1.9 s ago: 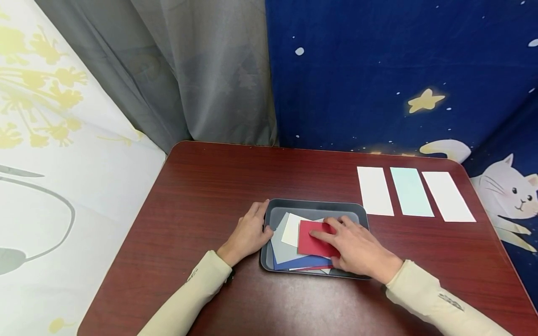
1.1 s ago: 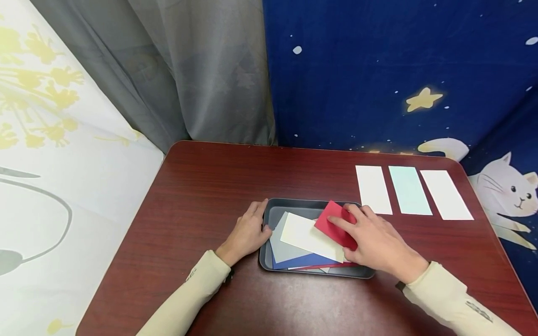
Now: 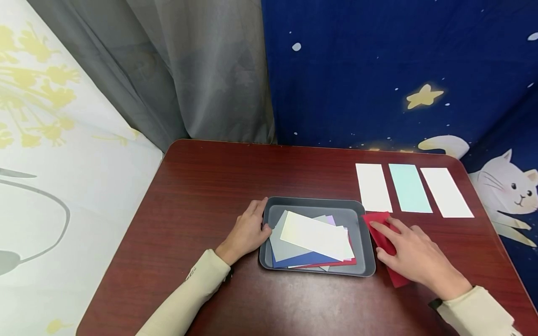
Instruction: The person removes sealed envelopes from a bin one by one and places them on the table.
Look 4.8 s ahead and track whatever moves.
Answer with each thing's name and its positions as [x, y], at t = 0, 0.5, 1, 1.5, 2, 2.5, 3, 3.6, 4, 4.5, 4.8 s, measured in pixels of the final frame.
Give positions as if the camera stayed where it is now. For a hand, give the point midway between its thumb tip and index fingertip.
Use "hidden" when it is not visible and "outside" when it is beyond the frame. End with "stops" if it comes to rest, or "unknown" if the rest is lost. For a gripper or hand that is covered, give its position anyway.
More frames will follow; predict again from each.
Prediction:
right hand: [372, 240] [375, 240] [369, 241] [376, 233] [355, 224] [330, 226] [314, 231] [307, 244] [308, 244] [311, 241] [314, 241]

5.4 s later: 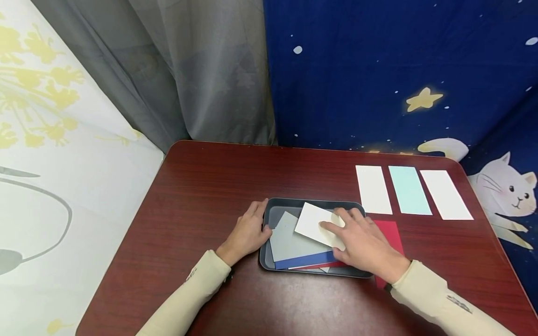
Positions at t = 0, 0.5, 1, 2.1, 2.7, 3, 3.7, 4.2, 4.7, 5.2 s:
cream envelope: [329, 230] [336, 230] [342, 231] [368, 236] [386, 240] [398, 243] [418, 249] [426, 252] stops
right hand: [324, 238] [331, 236] [336, 236] [354, 236] [374, 238] [388, 241] [406, 246] [411, 250] [410, 245] [380, 232]

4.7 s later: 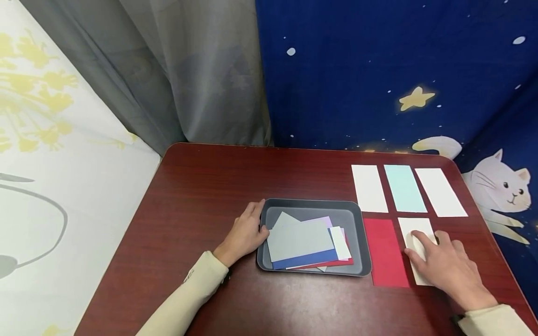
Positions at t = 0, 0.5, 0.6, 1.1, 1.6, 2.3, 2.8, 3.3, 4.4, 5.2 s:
gray envelope: [300, 240] [300, 240] [300, 240] [300, 240] [300, 240] [300, 240] [301, 241] [303, 238] [313, 233] [324, 229]
right hand: [407, 244] [376, 231] [367, 229] [329, 224] [305, 235] [296, 249] [296, 247] [297, 247] [308, 241] [320, 237]

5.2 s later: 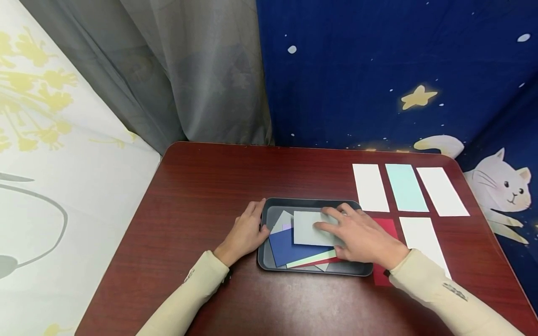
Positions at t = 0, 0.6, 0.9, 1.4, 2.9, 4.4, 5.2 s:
gray envelope: [325, 229] [334, 228] [339, 226] [349, 227] [397, 233] [462, 248] [464, 250]
right hand: [321, 236] [329, 235] [333, 235] [342, 233] [386, 236] [450, 244] [453, 246]

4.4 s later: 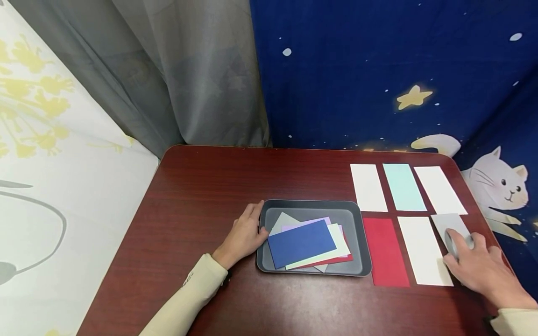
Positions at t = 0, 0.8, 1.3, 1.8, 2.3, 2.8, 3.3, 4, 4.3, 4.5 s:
left hand: [259, 214] [258, 214] [259, 215] [259, 214] [259, 214] [263, 212] [293, 228] [303, 246] stops
right hand: [449, 243] [452, 245] [414, 231] [363, 229] [355, 230] stops

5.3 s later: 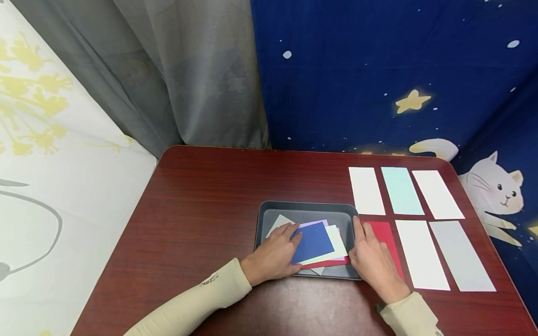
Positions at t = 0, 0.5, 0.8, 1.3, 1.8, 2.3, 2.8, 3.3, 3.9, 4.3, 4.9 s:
dark blue envelope: [301, 245] [300, 244] [301, 245] [301, 245] [301, 245] [301, 244] [301, 240] [295, 229] [280, 214] [272, 205] [261, 189]
left hand: [298, 250] [297, 248] [298, 249] [298, 248] [298, 248] [298, 247] [297, 243] [292, 233] [282, 214] [276, 204] [263, 188]

